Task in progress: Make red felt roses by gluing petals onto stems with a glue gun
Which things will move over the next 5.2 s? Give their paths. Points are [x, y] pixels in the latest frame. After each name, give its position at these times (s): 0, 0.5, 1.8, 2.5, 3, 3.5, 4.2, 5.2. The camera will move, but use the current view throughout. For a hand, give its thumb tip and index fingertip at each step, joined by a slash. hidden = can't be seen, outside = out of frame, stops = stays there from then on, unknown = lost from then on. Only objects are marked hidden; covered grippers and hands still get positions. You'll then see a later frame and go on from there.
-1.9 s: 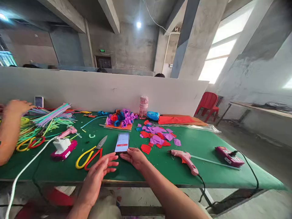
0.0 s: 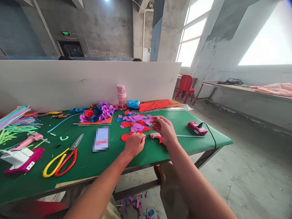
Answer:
pink hot glue gun: [157, 136] [157, 136] [157, 136] [157, 136] [157, 136] [157, 136] [161, 137] [173, 131]
thin wire stem: hidden hidden hidden hidden [149, 126] [139, 128] [132, 132] [126, 130]
left hand: [144, 139]/[146, 139] [138, 145]/[141, 143] [114, 133]/[116, 135] [114, 131]/[117, 134] [146, 137]/[149, 138] [139, 133]/[141, 131] [133, 131]/[133, 134] [126, 128]/[126, 131]
right hand: [158, 118]/[155, 120] [149, 121]/[147, 123] [178, 113]/[174, 117] [179, 114]/[175, 117] [153, 121]/[144, 126] [138, 128]/[133, 126] [166, 143]/[167, 147] [140, 124]/[139, 118]

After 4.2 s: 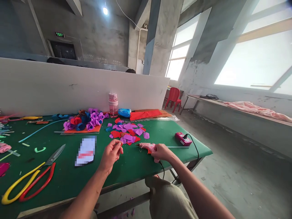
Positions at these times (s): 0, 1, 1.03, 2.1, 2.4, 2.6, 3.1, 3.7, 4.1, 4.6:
pink hot glue gun: [150, 148] [161, 141] [161, 141] [161, 141] [161, 141] [161, 141] [161, 141] [151, 141] [141, 152] [138, 152]
red felt petal: hidden hidden hidden [129, 152] [133, 153] [129, 153] [126, 158] stops
thin wire stem: [121, 144] [115, 141] [115, 141] [128, 149] [132, 149] [129, 150] [127, 153] [130, 149] stops
left hand: [122, 143]/[122, 145] [115, 140]/[115, 142] [115, 140]/[115, 142] [130, 150]/[128, 152] [132, 149]/[131, 151] [132, 151]/[129, 154] [128, 156]/[125, 157] [126, 156]/[125, 161] stops
right hand: [155, 154]/[155, 158] [130, 133]/[129, 127] [130, 133]/[129, 127] [131, 152]/[131, 153] [132, 151]/[133, 152] [154, 142]/[153, 144] [161, 144]/[163, 145] [153, 143]/[148, 147] [142, 158]/[144, 161] [140, 158]/[142, 163]

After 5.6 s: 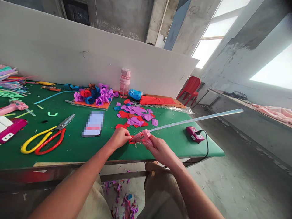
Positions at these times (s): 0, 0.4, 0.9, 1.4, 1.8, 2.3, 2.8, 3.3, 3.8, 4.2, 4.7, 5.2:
pink hot glue gun: [143, 136] [142, 136] [144, 135] [146, 135] [143, 136] [145, 136] [149, 135] [148, 135] [163, 132] [166, 134] stops
red felt petal: [131, 141] [131, 140] [132, 139] [132, 140] [131, 140] [132, 140] [132, 140] [132, 139] [134, 136] [132, 132] [127, 127] [146, 118]
thin wire stem: [136, 133] [136, 133] [136, 133] [136, 133] [136, 133] [136, 133] [136, 133] [136, 133] [134, 133] [130, 129] [126, 125] [137, 123]
left hand: [132, 138]/[130, 142] [130, 138]/[129, 142] [131, 137]/[129, 142] [131, 137]/[130, 142] [131, 138]/[130, 142] [132, 137]/[130, 142] [132, 137]/[129, 141] [132, 137]/[130, 142] [135, 133]/[130, 137] [132, 129]/[130, 132] [126, 125]/[125, 129] [134, 124]/[136, 126]
right hand: [145, 142]/[149, 147] [145, 142]/[149, 147] [146, 141]/[151, 146] [149, 140]/[150, 144] [146, 142]/[149, 147] [147, 141]/[149, 146] [151, 140]/[152, 144] [150, 141]/[151, 145] [166, 133]/[163, 141] [166, 130]/[172, 139] [130, 127]/[127, 129] [151, 119]/[150, 126]

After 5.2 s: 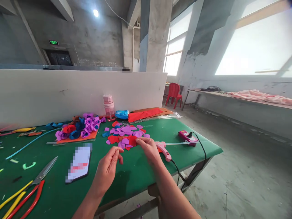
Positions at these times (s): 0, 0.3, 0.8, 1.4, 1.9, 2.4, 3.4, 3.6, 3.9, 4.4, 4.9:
red felt petal: [132, 141] [131, 141] [130, 143] [129, 143] [126, 143] [128, 144] [118, 149] [117, 148] [117, 148] [119, 146] [115, 153]
thin wire stem: [123, 150] [128, 155] [128, 149] [128, 152] [126, 151] [123, 150] [119, 154] [117, 154] [117, 154] [119, 150] [118, 158]
left hand: [120, 152]/[123, 153] [128, 154]/[128, 161] [128, 155]/[128, 161] [129, 155]/[128, 161] [127, 154]/[127, 160] [121, 151]/[123, 151] [116, 151]/[116, 150] [115, 150]/[115, 149] [115, 150]/[114, 149] [116, 151]/[117, 148] [111, 150]/[116, 147]
right hand: [137, 140]/[139, 147] [135, 140]/[138, 148] [134, 141]/[134, 149] [133, 142]/[131, 147] [127, 149]/[126, 143] [125, 152]/[128, 142] [122, 154]/[121, 153] [120, 154]/[119, 157] [119, 155]/[120, 158] [122, 153]/[123, 155] [119, 159]/[121, 161]

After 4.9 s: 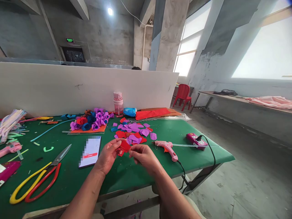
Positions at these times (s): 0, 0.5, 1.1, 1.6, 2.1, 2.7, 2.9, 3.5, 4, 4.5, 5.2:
red felt petal: [125, 146] [124, 149] [125, 149] [130, 139] stops
thin wire stem: [127, 151] [126, 153] [127, 153] [130, 144] [129, 145] [129, 147] stops
left hand: [121, 142]/[125, 141] [125, 144]/[125, 146] [125, 145]/[125, 146] [127, 144]/[128, 144] [128, 146]/[128, 144] [127, 144]/[127, 144] [128, 144]/[127, 143] [127, 144]/[126, 143] [127, 144]/[126, 143] [129, 145]/[128, 146] [129, 145]/[128, 145]
right hand: [128, 151]/[130, 154] [128, 153]/[128, 156] [128, 154]/[128, 156] [133, 146]/[132, 148] stops

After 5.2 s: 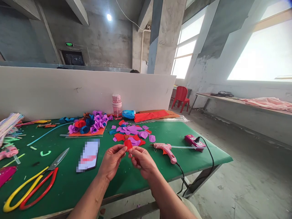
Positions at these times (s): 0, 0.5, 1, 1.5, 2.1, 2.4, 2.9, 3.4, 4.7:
red felt petal: [128, 144] [126, 144] [127, 143] [126, 145] [125, 145] [125, 146] [123, 145] [123, 142] [121, 142]
right hand: [130, 150]/[131, 153] [127, 150]/[127, 152] [127, 148]/[127, 152] [126, 150]/[127, 153] [127, 151]/[128, 154] [127, 151]/[128, 155] [127, 152]/[128, 156] [127, 151]/[128, 155] [126, 152]/[125, 157]

